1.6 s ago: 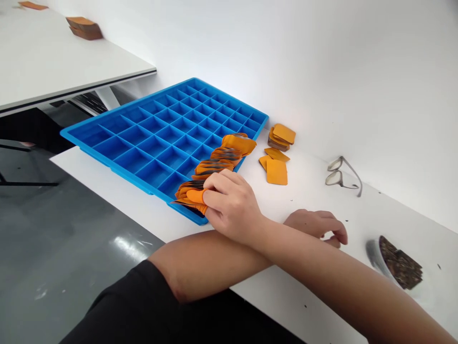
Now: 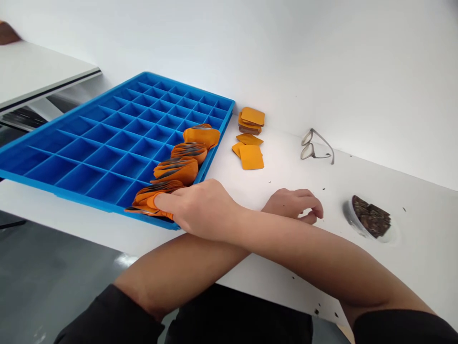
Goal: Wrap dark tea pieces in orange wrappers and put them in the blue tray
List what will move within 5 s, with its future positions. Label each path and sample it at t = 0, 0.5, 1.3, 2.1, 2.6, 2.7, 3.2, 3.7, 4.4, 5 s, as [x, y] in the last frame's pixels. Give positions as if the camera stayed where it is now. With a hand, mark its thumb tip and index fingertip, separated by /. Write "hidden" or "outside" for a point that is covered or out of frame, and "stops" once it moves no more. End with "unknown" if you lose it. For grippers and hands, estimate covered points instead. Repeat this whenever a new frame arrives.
orange foil-lined wrapper pouch: [145, 209] [142, 211] [148, 207] [158, 204] [157, 204] [157, 204] [156, 204] [156, 204] [152, 214] [151, 210]
left hand: [313, 212]/[317, 217] [308, 210]/[314, 214] [306, 211]/[312, 217] [307, 215]/[314, 223] [308, 218]/[314, 226] [307, 218]/[314, 226] [307, 217]/[314, 226] [308, 220]/[313, 226] [309, 221]/[316, 228] [311, 220]/[318, 228]
right hand: [168, 202]/[165, 209] [163, 202]/[154, 203] [175, 198]/[172, 203] [180, 211]/[178, 201] [185, 206]/[189, 211] [187, 209]/[191, 216] [180, 224]/[184, 223] [191, 221]/[206, 225] [178, 208]/[184, 215] [180, 210]/[183, 215]

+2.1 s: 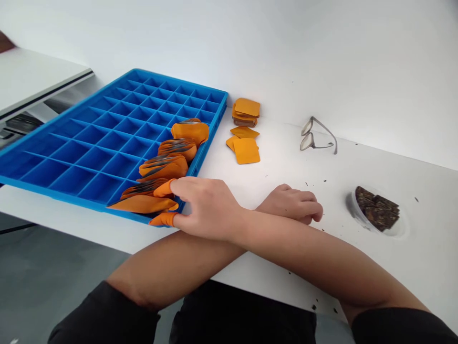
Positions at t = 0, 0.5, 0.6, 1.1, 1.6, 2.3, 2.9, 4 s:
orange foil-lined wrapper pouch: [143, 204] [140, 204] [141, 203] [139, 204] [139, 204] [136, 214] [137, 210] [141, 201]
left hand: [304, 208]/[312, 217] [305, 212]/[312, 220] [304, 212]/[312, 220] [304, 211]/[312, 220] [305, 214]/[311, 220] [306, 215]/[314, 223] [307, 214]/[316, 222] [315, 212]/[312, 210]
right hand: [166, 210]/[165, 199] [172, 204]/[178, 209] [175, 208]/[181, 214] [168, 223]/[175, 221] [176, 220]/[193, 223] [163, 208]/[170, 213] [167, 209]/[171, 214] [323, 172]/[318, 172]

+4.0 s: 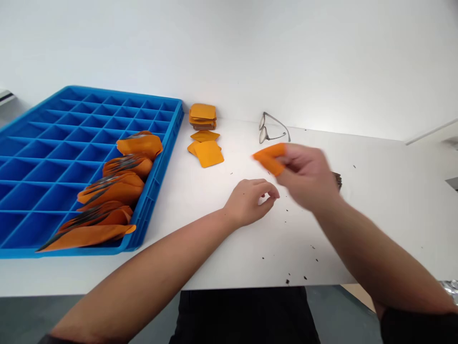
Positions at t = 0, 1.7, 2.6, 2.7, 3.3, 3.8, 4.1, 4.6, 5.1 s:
orange foil-lined wrapper pouch: [209, 154] [219, 148] [258, 171] [262, 175] [300, 196] [318, 200] [323, 200] [325, 212] [315, 226]
left hand: [276, 198]/[274, 197] [220, 153]/[211, 140] [258, 173]/[253, 175] [263, 177]/[258, 179] [295, 206]/[292, 187] [295, 204]/[317, 178] [308, 210]/[318, 173] [312, 240]/[305, 182] [328, 273]/[315, 191]
right hand: [258, 163]/[258, 164] [337, 195]/[336, 191] [338, 181]/[337, 177] [337, 181]/[336, 177] [328, 196]/[336, 182] [313, 199]/[309, 196] [313, 200]/[311, 200] [312, 209]/[324, 210] [308, 219]/[314, 219]

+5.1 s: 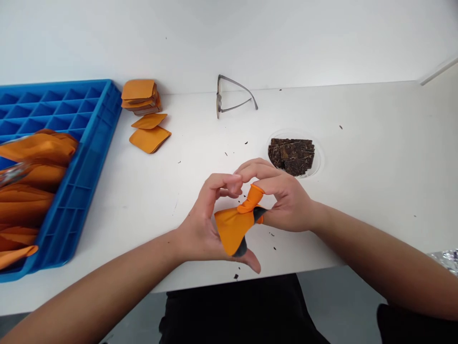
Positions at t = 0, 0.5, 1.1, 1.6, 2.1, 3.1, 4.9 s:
orange foil-lined wrapper pouch: [236, 227] [234, 236] [228, 226] [218, 218] [220, 210] [222, 212] [223, 206]
left hand: [257, 280]/[241, 180] [250, 293]/[234, 217] [263, 291]/[235, 202] [257, 265]/[233, 195] [251, 242]/[232, 188] [235, 240]/[234, 192] unknown
right hand: [238, 216]/[248, 213] [237, 223]/[243, 221] [229, 218]/[230, 207] [228, 215]/[225, 213] [237, 205]/[229, 209] unknown

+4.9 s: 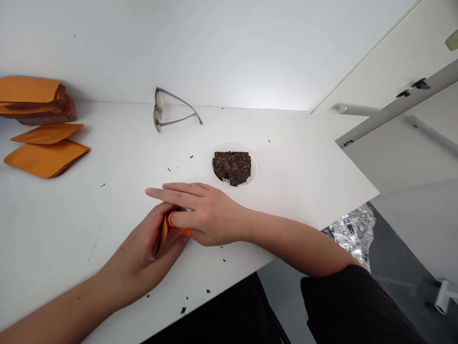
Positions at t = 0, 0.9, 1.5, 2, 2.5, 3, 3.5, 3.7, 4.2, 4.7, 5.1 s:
orange foil-lined wrapper pouch: [163, 232] [167, 231] [167, 247] [169, 241] [168, 229] [172, 234] [166, 244] [168, 245] [170, 245] [170, 251] [160, 246]
right hand: [178, 218]/[174, 226] [186, 231]/[173, 240] [183, 245]/[174, 246] [188, 238]/[168, 238] [192, 228]/[180, 233] [196, 232]/[184, 241] [198, 240]/[178, 250] [198, 239]/[182, 251] [199, 242]/[177, 257] [198, 240]/[180, 255] [204, 230]/[177, 245]

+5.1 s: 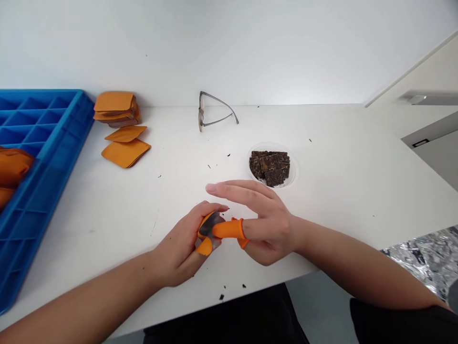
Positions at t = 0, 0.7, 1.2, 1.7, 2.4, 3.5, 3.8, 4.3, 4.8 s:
left hand: [215, 236]/[226, 210] [210, 238]/[224, 214] [211, 240]/[220, 207] [218, 241]/[227, 214] [214, 236]/[225, 209] [204, 233]/[217, 205] stops
right hand: [245, 226]/[224, 235] [260, 228]/[233, 233] [256, 228]/[226, 238] [240, 223]/[225, 240] [236, 215]/[218, 229] [285, 169]/[287, 165] [280, 179]/[283, 176] [277, 182]/[280, 178] [274, 186]/[280, 180]

